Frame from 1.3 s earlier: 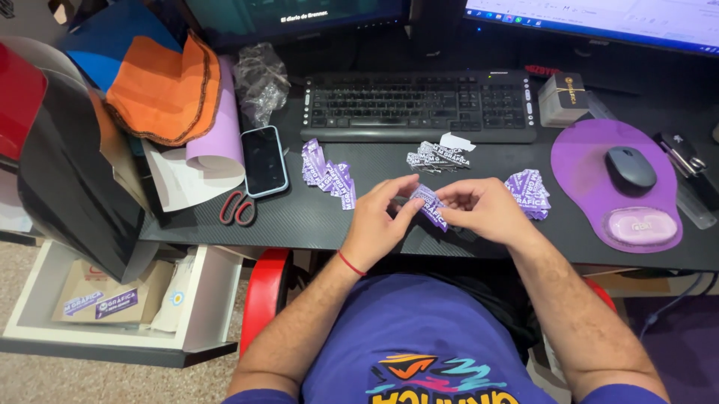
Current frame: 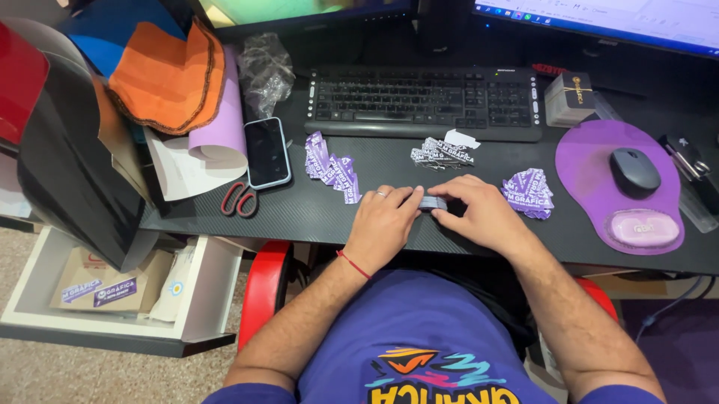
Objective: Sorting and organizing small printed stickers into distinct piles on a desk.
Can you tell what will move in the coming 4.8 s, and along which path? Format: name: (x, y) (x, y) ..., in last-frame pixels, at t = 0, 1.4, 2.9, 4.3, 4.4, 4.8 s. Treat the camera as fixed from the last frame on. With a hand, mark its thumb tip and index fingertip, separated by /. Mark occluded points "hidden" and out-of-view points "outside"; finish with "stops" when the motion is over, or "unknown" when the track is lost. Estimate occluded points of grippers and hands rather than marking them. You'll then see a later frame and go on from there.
stack of purple stickers: (431, 203) (430, 206) (423, 211) (376, 154) (378, 150) (380, 149)
left hand: (417, 211)/(422, 192) (420, 207)/(421, 197) (421, 216)/(423, 196) (318, 157)/(310, 145) (321, 159)/(312, 145) (330, 167)/(327, 137)
right hand: (437, 213)/(431, 193) (439, 209)/(434, 195) (435, 222)/(434, 197) (382, 161)/(387, 146) (381, 155)/(387, 144) (363, 186)/(364, 181)

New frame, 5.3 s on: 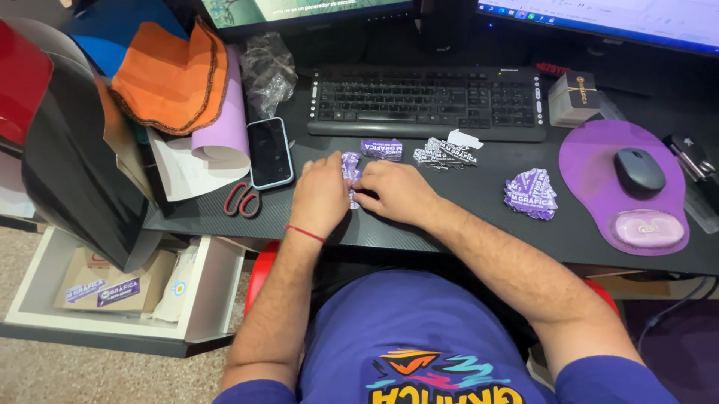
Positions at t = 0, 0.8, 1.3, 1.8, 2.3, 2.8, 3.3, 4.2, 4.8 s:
bunch of purple stickers: (352, 177) (363, 183) (380, 181) (374, 183) (395, 186) (413, 195) (419, 204) (410, 207) (417, 212)
left hand: (345, 185)/(336, 156) (355, 201)/(361, 158) (390, 199)/(380, 169) (373, 187)/(371, 168) (399, 193)/(394, 178) (390, 198)/(359, 189) (372, 211)/(368, 197) (418, 209)/(410, 195) (399, 209)/(407, 200)
right hand: (357, 197)/(360, 191) (369, 202)/(369, 195) (384, 197)/(389, 187) (409, 186)/(406, 170) (402, 193)/(406, 173) (432, 197)/(424, 188) (435, 208)/(430, 196) (424, 226)/(424, 218) (434, 214)/(432, 203)

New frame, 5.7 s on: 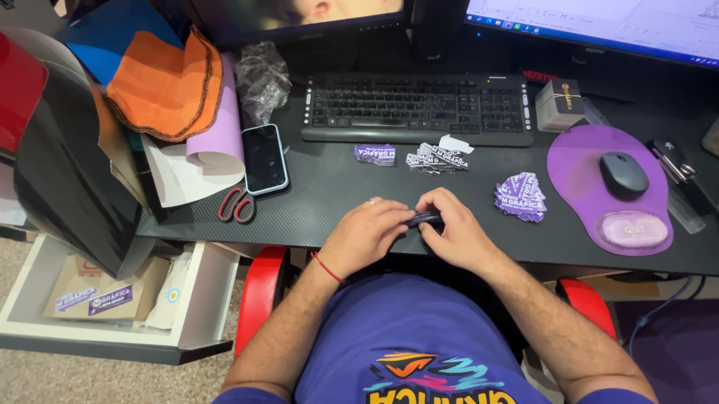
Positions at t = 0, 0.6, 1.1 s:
left hand: (406, 226)/(411, 218) (387, 216)/(405, 211) (391, 215)/(403, 205)

